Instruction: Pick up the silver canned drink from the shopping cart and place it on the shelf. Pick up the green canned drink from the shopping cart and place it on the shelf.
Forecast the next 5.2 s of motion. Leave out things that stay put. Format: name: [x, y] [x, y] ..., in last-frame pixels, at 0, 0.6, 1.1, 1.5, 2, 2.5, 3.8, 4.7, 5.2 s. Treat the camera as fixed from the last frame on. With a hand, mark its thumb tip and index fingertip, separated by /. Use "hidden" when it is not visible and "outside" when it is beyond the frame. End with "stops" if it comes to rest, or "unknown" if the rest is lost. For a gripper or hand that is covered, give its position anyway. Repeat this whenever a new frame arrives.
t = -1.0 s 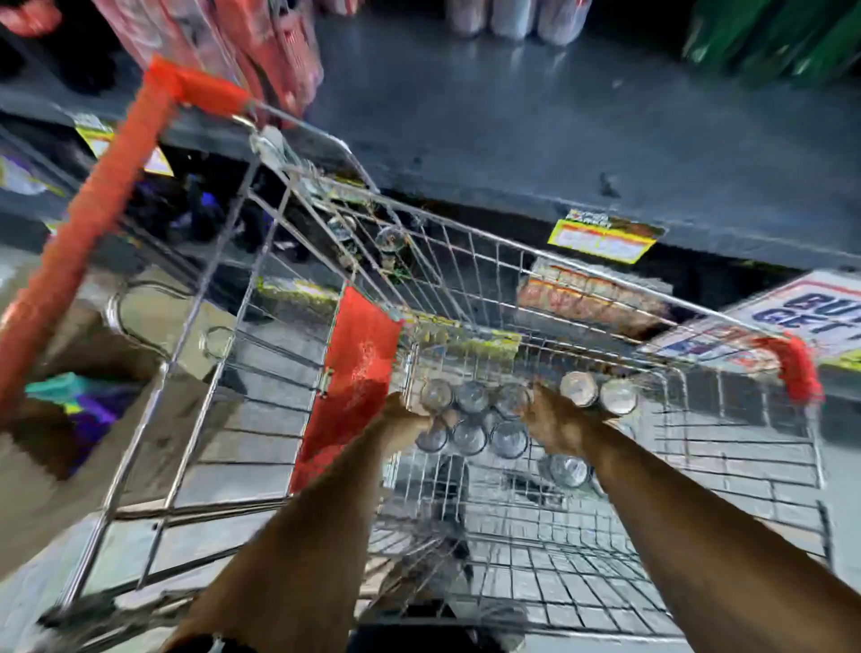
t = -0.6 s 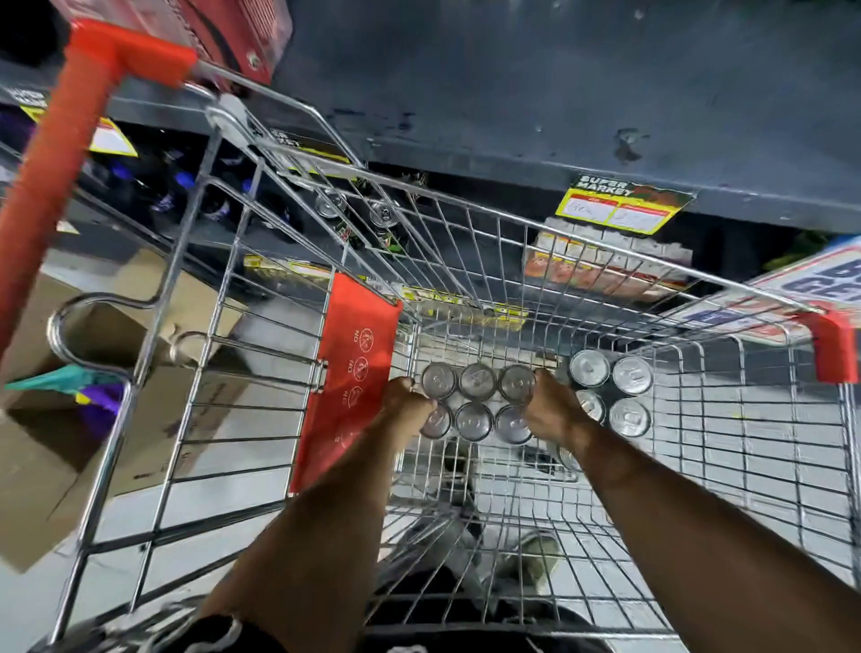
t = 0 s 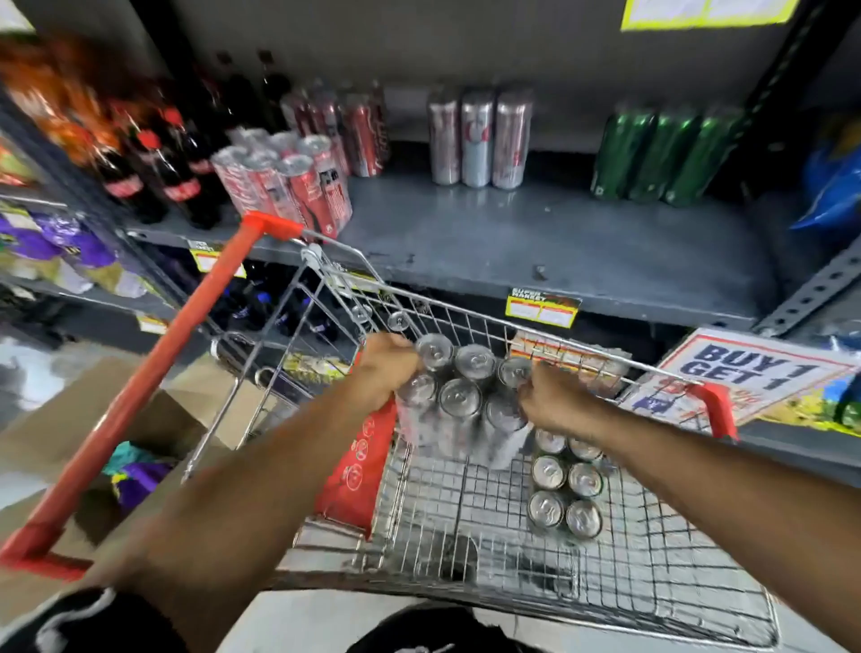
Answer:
six-pack of silver cans: [464, 400] [435, 200] [424, 208] [408, 209] stops
six-pack of green cans: [566, 479] [566, 479] [566, 479] [566, 479] [567, 479] [555, 482] [585, 215] [614, 216] [681, 218]
left hand: [424, 371]/[422, 363] [382, 132]/[375, 139] [373, 137]/[359, 149] [453, 279]/[448, 264] [546, 500]/[508, 501] [530, 509]/[532, 513] [540, 170]/[529, 172] [578, 256]/[553, 229] [629, 262]/[603, 233]
right hand: [523, 392]/[519, 383] [496, 154]/[498, 162] [471, 150]/[470, 161] [524, 271]/[520, 263] [575, 434]/[562, 413] [575, 461]/[573, 425] [636, 187]/[637, 206] [637, 264]/[674, 225] [696, 267]/[734, 228]

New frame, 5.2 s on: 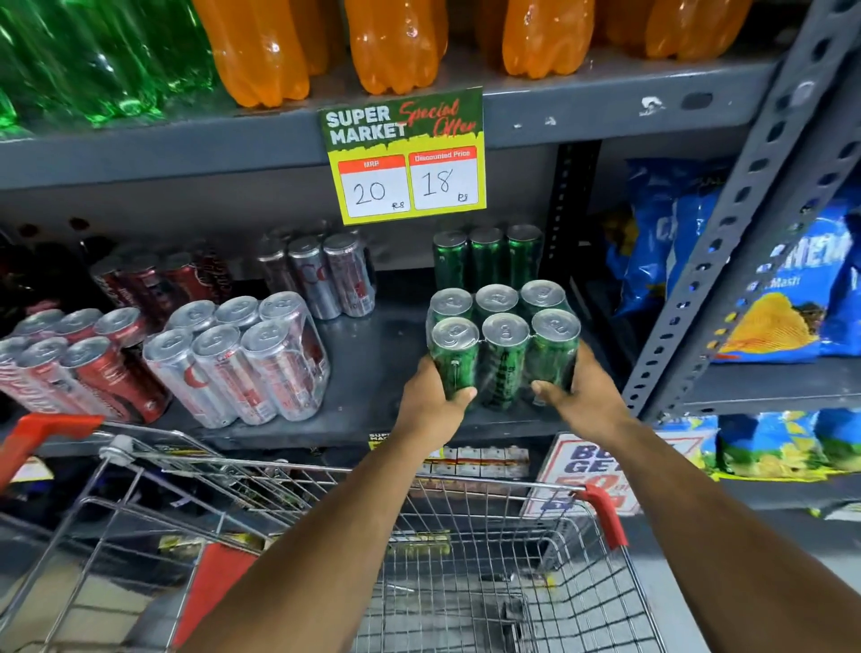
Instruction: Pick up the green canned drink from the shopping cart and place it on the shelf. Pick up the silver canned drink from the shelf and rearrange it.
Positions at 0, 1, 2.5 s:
six-pack of silver cans: [241, 358] [241, 358] [301, 354]
left hand: [472, 388]/[444, 360] [182, 420]/[177, 394] [224, 397]/[205, 363]
right hand: [533, 382]/[555, 337] [302, 410]/[308, 362] [325, 420]/[338, 368]

